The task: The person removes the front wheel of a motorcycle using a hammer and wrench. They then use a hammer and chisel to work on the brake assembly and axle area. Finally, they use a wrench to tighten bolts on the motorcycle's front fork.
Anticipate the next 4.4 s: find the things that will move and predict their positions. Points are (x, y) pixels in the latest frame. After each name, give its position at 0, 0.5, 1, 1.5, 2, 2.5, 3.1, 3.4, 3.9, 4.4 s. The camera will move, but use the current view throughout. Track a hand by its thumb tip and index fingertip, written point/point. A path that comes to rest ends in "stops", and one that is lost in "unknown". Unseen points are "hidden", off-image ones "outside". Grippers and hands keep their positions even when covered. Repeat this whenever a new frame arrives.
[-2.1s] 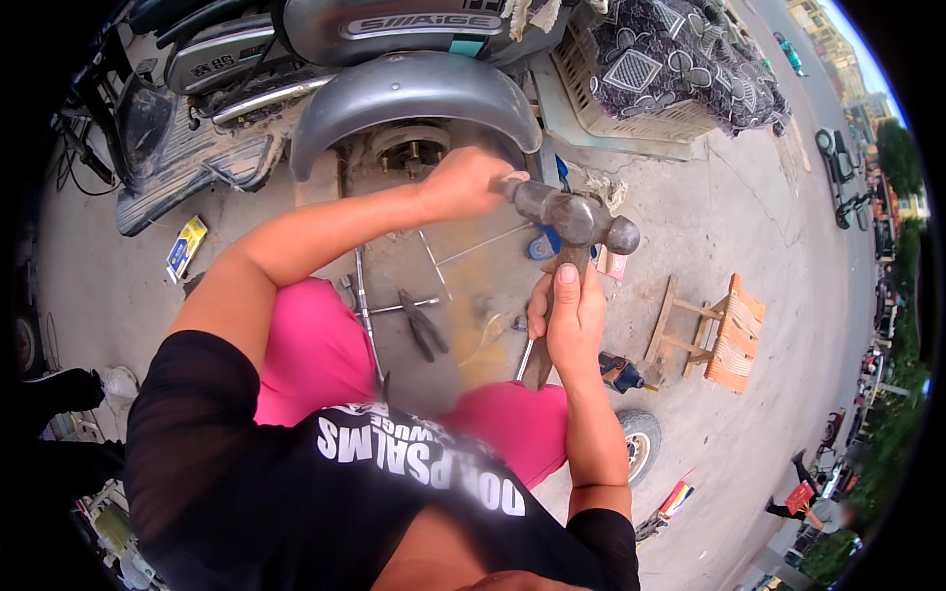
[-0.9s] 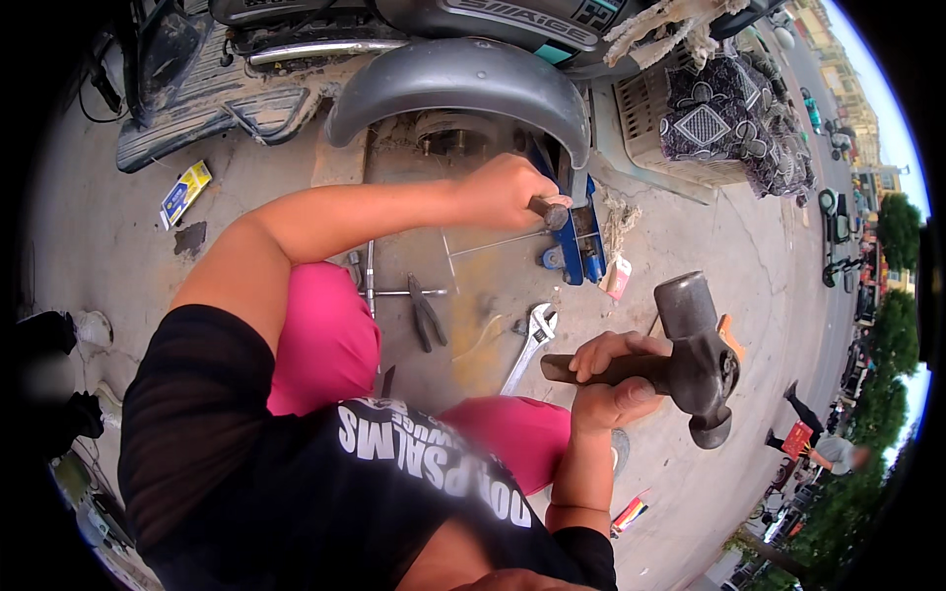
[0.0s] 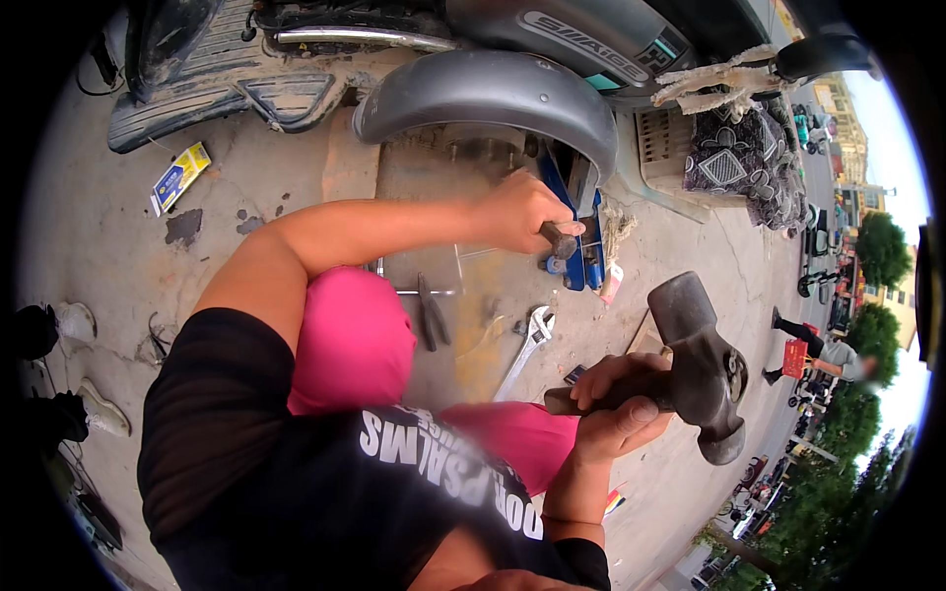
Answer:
ball-peen hammer with wooden handle: (673, 390) (599, 358) (623, 376) (650, 360) (655, 332) (682, 366) (674, 353) (673, 357) (663, 323) (694, 365)
long steel chisel: (547, 230) (520, 258) (573, 245) (575, 231) (580, 234) (588, 232) (592, 241) (592, 236) (587, 232) (586, 231)
left hand: (561, 230)/(552, 233) (531, 259)/(519, 256) (602, 267)/(581, 261) (603, 253)/(590, 246) (609, 255)/(588, 248) (611, 256)/(594, 245) (612, 264)/(597, 254) (609, 260)/(596, 248) (604, 249)/(593, 245) (602, 252)/(596, 244)
right hand: (623, 381)/(612, 342) (578, 373)/(578, 343) (621, 381)/(605, 362) (647, 366)/(620, 349) (671, 346)/(638, 336) (674, 356)/(643, 341) (686, 361)/(652, 347) (686, 364)/(653, 349) (678, 333)/(644, 324) (701, 364)/(669, 345)

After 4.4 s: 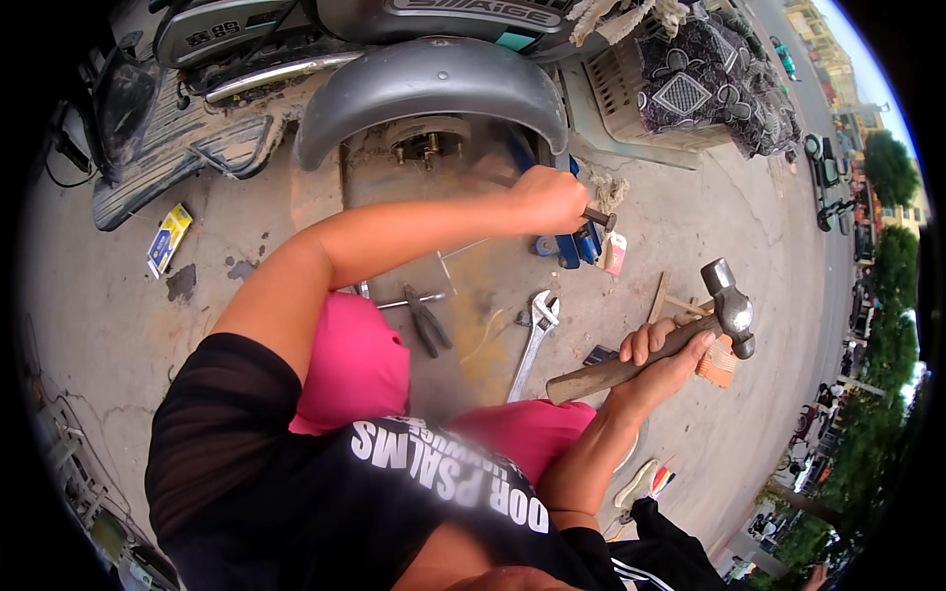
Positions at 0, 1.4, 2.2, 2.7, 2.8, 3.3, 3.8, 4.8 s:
ball-peen hammer with wooden handle: (698, 329) (614, 290) (686, 352) (547, 273) (585, 294) (498, 308) (496, 315) (423, 260)
long steel chisel: (556, 202) (547, 196) (537, 194) (504, 172) (495, 194) (419, 245) (407, 240) (350, 182)
left hand: (578, 221)/(571, 214) (566, 205)/(549, 205) (544, 199)/(550, 194) (526, 180)/(508, 185) (518, 187)/(495, 192) (444, 236)/(417, 235) (434, 233)/(404, 229) (383, 176)/(402, 175)
right hand: (705, 327)/(665, 311) (626, 305)/(596, 306) (678, 366)/(634, 329) (535, 289)/(541, 280) (535, 311)/(538, 288) (457, 335)/(487, 308) (474, 326)/(488, 331) (384, 274)/(431, 238)

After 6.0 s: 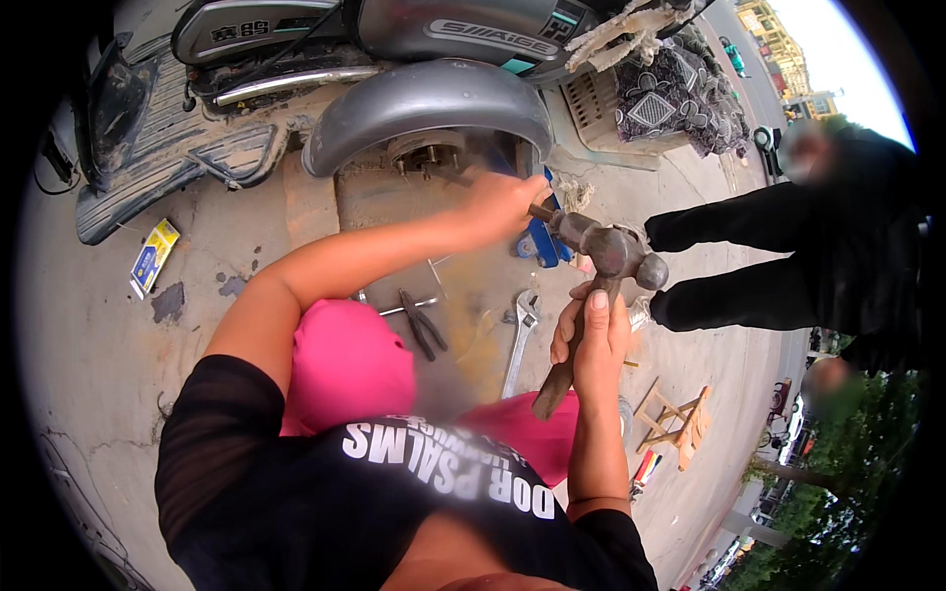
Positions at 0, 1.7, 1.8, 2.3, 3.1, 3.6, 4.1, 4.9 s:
ball-peen hammer with wooden handle: (605, 285) (573, 284) (568, 285) (517, 302) (554, 339) (494, 274) (531, 319) (587, 324)
long steel chisel: (508, 199) (471, 230) (469, 232) (465, 213) (457, 211) (452, 215) (455, 235) (501, 217)
left hand: (539, 206)/(534, 195) (497, 219)/(491, 211) (498, 220)/(490, 212) (487, 205)/(487, 197) (478, 203)/(479, 196) (471, 208)/(469, 200) (478, 228)/(467, 222) (523, 228)/(524, 217)
right hand: (600, 286)/(574, 297) (565, 288)/(549, 293) (561, 291)/(544, 295) (503, 322)/(512, 301) (484, 334)/(509, 301) (467, 314)/(488, 282) (501, 339)/(514, 319) (574, 326)/(564, 327)

